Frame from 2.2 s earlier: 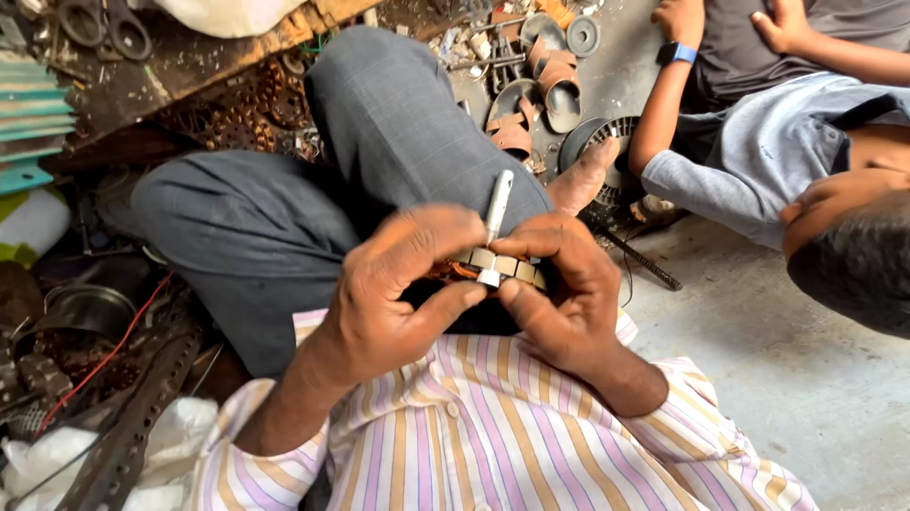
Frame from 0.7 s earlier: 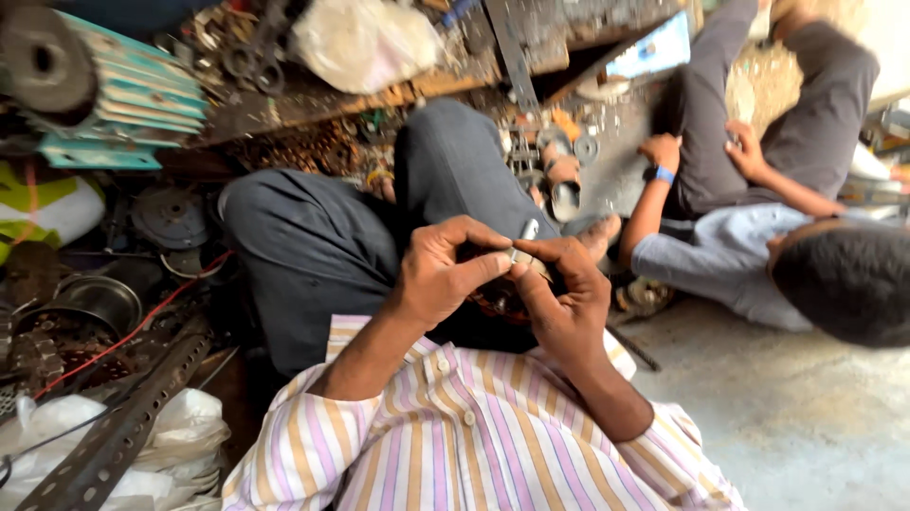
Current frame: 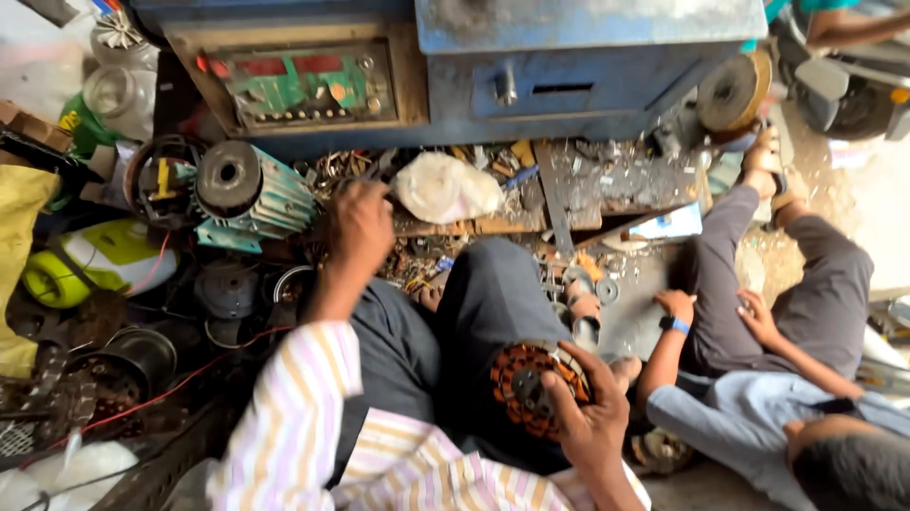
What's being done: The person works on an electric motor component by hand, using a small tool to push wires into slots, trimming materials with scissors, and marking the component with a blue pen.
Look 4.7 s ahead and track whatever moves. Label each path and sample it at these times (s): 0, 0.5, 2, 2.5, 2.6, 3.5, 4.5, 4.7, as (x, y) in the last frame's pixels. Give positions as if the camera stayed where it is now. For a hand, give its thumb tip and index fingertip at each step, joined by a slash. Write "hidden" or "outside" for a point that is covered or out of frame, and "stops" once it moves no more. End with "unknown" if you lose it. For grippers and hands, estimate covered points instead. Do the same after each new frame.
round motor stator with copper windings: (540, 389) (541, 388) (528, 338) stops
metal scissors: (373, 170) hidden (634, 355) (656, 385) (652, 386) (603, 387) (522, 405) (500, 397)
left hand: (386, 204)/(386, 189) (374, 183)/(369, 156) (439, 174)/(439, 175) (435, 167)/(430, 171) (436, 163)/(432, 168) (442, 150)/(438, 155) (483, 347)/(483, 335) (483, 341)/(484, 330)
right hand: (550, 375)/(564, 347) (549, 372)/(561, 346) (701, 314)/(671, 277) (702, 371)/(671, 332) (698, 374)/(665, 337) (677, 412)/(626, 339) (504, 457)/(512, 368) (486, 458)/(489, 368)

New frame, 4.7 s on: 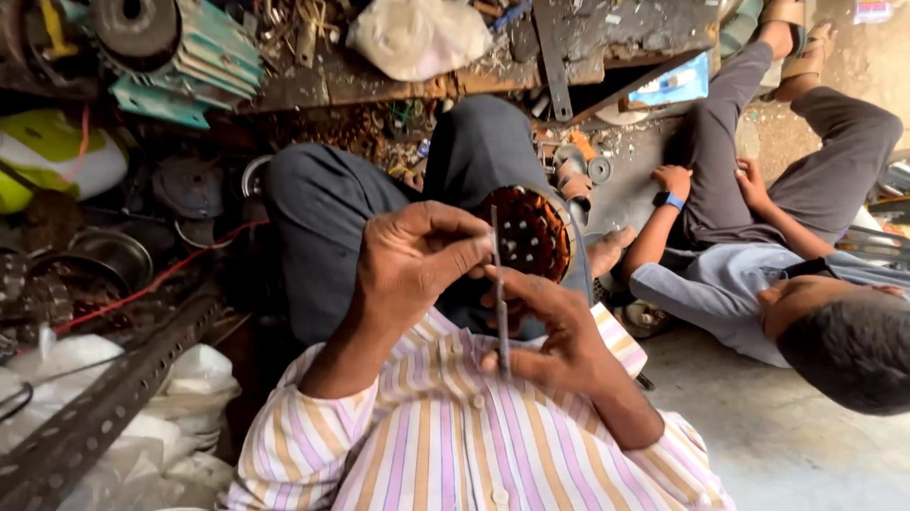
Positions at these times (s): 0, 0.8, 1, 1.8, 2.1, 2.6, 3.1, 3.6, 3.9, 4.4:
metal scissors: (500, 301) (498, 293) (509, 287) (499, 300) (496, 302) (498, 302) (526, 322) (563, 339) stops
small white insulation strip: (488, 244) (485, 265) (485, 262) (482, 249) (486, 253) (484, 259) (462, 241) (540, 277) (527, 280) (542, 268)
left hand: (481, 239)/(481, 227) (479, 254)/(479, 242) (461, 239)/(468, 223) (472, 244)/(450, 207) (475, 247)/(454, 214) (473, 250)/(452, 216) (457, 244)/(456, 212) (528, 279)/(540, 257) (524, 277)/(518, 236) (541, 277)/(528, 247)
right hand: (489, 364)/(488, 271) (485, 351)/(483, 269) (493, 351)/(497, 263) (490, 367)/(484, 280) (483, 369)/(483, 282) (486, 369)/(485, 282) (551, 376)/(529, 314) (546, 295)/(549, 274) (542, 291)/(539, 274) (551, 279)/(556, 268)

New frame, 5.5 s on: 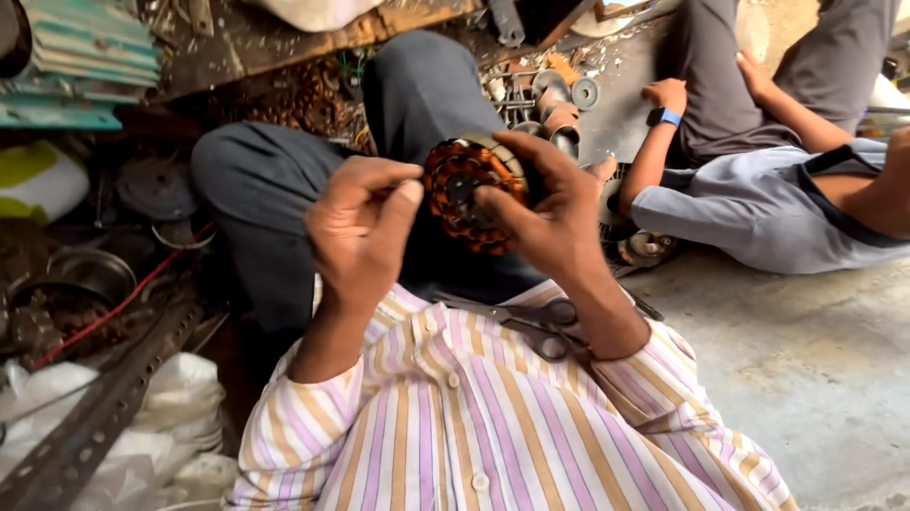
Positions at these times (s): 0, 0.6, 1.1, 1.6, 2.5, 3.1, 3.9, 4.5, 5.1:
round motor stator with copper windings: (478, 193) (488, 191) (494, 193) (503, 200) (496, 207) (488, 213) (506, 211) (496, 205) (513, 215)
blue-handled screwdriver: hidden hidden hidden hidden hidden outside outside outside (528, 27)
small white insulation strip: hidden (482, 201) hidden hidden (487, 157) hidden hidden hidden hidden
left hand: (413, 184)/(411, 176) (502, 215)/(513, 182) (502, 206)/(509, 170) (477, 167)/(495, 154) (487, 160)/(499, 152) (375, 263)/(374, 243) outside (423, 41)/(424, 52) (539, 115)/(520, 84)
right hand: (481, 195)/(499, 133) (505, 212)/(520, 162) (506, 217)/(520, 168) (528, 204)/(529, 173) (520, 203)/(531, 176) (523, 206)/(528, 175) (519, 216)/(539, 177) (510, 206)/(515, 168) (531, 204)/(524, 174)

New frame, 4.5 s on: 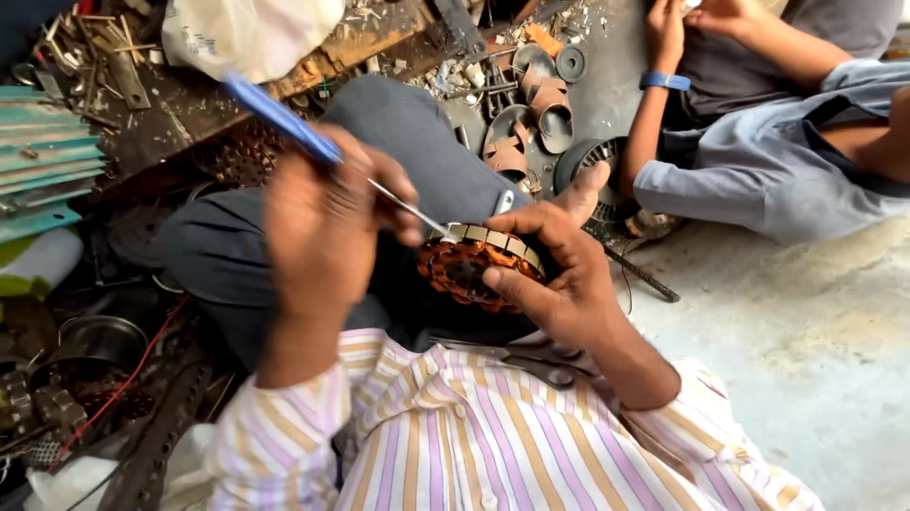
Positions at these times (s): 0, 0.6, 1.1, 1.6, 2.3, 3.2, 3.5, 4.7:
round motor stator with copper windings: (481, 267) (499, 273) (494, 277) (491, 281) (497, 277) (492, 268) stops
blue-handled screwdriver: (324, 149) (465, 157) (470, 283) (404, 182) (452, 329) (498, 319) stops
small white insulation strip: (451, 234) hidden hidden hidden (464, 238) (476, 232) (466, 236) (467, 235)
small white insulation strip: hidden hidden hidden hidden hidden hidden (476, 251) (496, 250)
left hand: (360, 160)/(366, 162) (502, 209)/(477, 178) (491, 269)/(471, 253) (445, 214)/(414, 192) (484, 292)/(480, 278) (403, 325)/(399, 320) (465, 257)/(463, 247) (484, 282)/(491, 252)
right hand: (492, 278)/(493, 233) (515, 270)/(504, 238) (496, 279)/(487, 251) (511, 271)/(504, 241) (516, 266)/(508, 239) (526, 262)/(522, 235) (517, 274)/(515, 242) (507, 279)/(509, 247)

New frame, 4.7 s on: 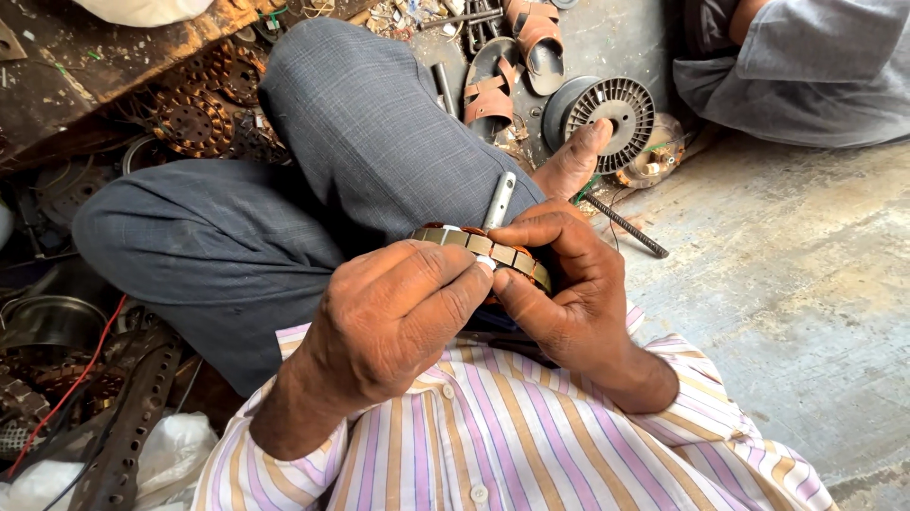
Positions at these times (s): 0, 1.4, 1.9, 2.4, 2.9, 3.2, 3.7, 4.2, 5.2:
round motor stator with copper windings: (483, 261) (488, 271) (467, 325) (442, 324) (451, 303) (452, 296) (452, 276) (442, 278) (465, 282)
blue-handled screwdriver: (491, 318) hidden hidden hidden hidden hidden hidden hidden (301, 234)
small white insulation strip: (485, 263) (493, 261) (469, 327) (440, 316) (445, 275) hidden hidden hidden hidden
left hand: (471, 303)/(479, 268) (485, 264)/(483, 232) (458, 331)/(450, 296) (431, 318)/(421, 308) (422, 289)/(424, 279) (433, 298)/(436, 271) (431, 360)/(437, 356) (398, 329)/(404, 322) (405, 270)/(374, 238)
right hand: (499, 281)/(500, 242) (502, 273)/(505, 245) (480, 344)/(485, 300) (454, 327)/(454, 297) (462, 284)/(453, 254) (469, 270)/(462, 242) (482, 239)/(470, 213) (476, 235)/(464, 204) (488, 291)/(478, 232)

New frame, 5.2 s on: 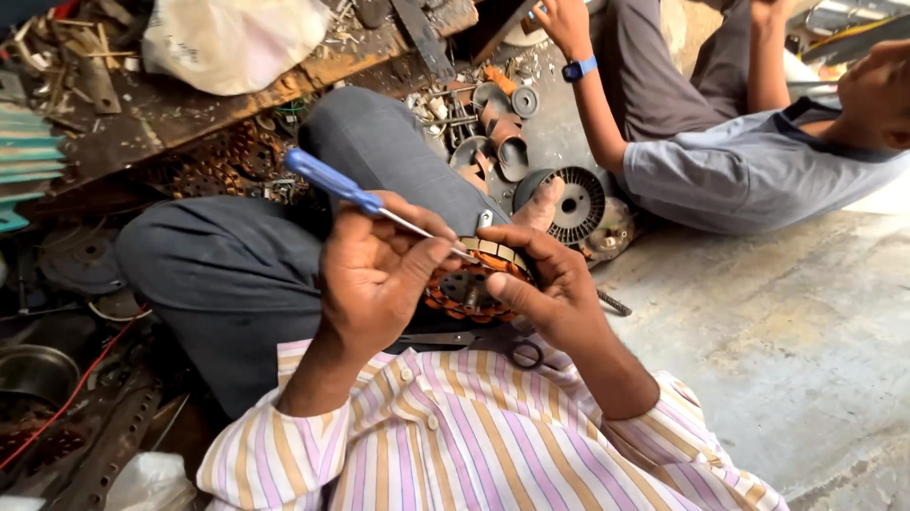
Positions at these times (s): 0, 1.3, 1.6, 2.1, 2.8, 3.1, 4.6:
round motor stator with copper windings: (475, 278) (465, 273) (428, 287) (466, 281) (471, 279) (472, 283) (457, 285)
blue-handled screwdriver: (367, 203) hidden (305, 258) (367, 206) (435, 324) (401, 221) hidden
left hand: (439, 242)/(417, 216) (420, 263)/(416, 262) (374, 252)/(359, 243) (422, 235)/(409, 222) (453, 287)/(449, 271) (453, 251)/(446, 238) outside
right hand: (495, 283)/(486, 239) (459, 263)/(448, 244) (438, 284)/(432, 258) (484, 276)/(479, 246) (483, 280)/(478, 253) (484, 281)/(479, 254) (480, 270)/(476, 244)

